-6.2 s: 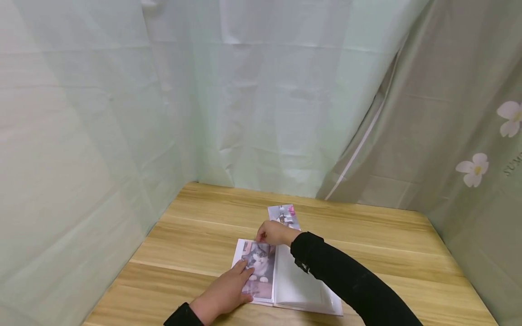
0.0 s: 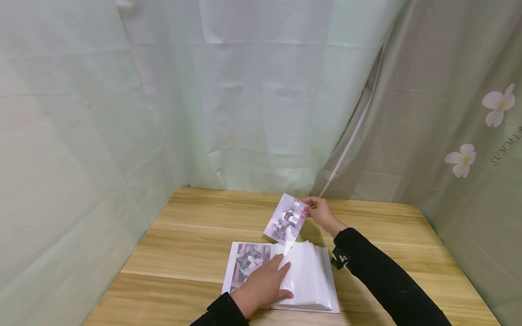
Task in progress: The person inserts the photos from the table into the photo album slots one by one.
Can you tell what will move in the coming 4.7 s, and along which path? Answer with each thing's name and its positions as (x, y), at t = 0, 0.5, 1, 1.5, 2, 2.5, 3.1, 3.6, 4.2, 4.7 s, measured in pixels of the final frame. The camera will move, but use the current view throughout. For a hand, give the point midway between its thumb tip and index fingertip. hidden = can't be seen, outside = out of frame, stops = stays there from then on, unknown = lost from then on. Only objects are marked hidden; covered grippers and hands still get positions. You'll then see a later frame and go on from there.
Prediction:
photo of a cat with a bright pink flower: (286, 220) (294, 224) (292, 224) (293, 222) (292, 228) (292, 238) (292, 247) (293, 251) stops
right hand: (295, 207) (298, 207) (295, 204) (295, 202) (291, 207) (290, 219) (290, 229) (290, 231) (282, 228) (281, 231)

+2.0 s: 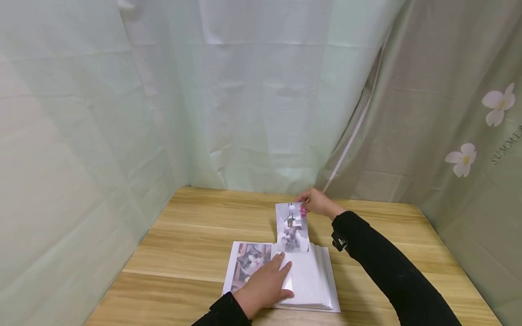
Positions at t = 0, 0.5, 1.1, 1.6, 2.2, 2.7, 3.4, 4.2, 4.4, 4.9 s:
photo of a cat with a bright pink flower: (292, 227) (292, 238) (293, 247) (293, 251) (293, 252) (293, 253) (293, 262) (294, 269) stops
right hand: (291, 207) (290, 219) (290, 228) (290, 231) (282, 228) (281, 231) (282, 237) (283, 241) stops

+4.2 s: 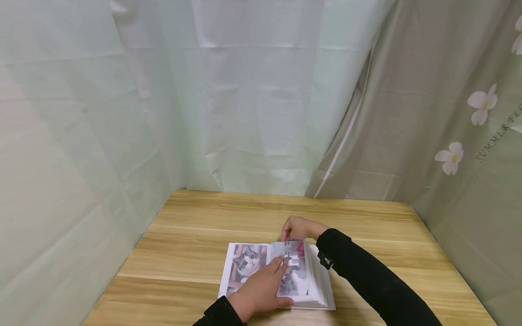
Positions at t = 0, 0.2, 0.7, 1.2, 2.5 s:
right hand: (279, 241) (278, 242) (278, 243) (284, 239) (298, 257)

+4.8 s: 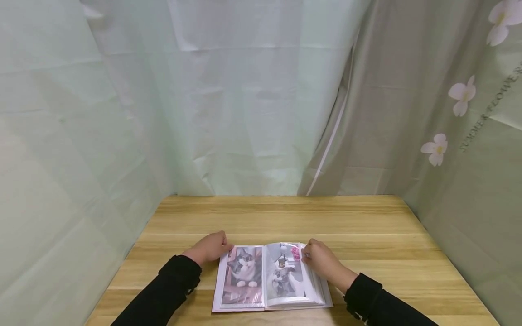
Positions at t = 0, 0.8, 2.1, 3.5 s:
white photo album: (272, 276) (274, 273) (293, 272) (296, 273)
left hand: (219, 248) (228, 236) (277, 258) (296, 278)

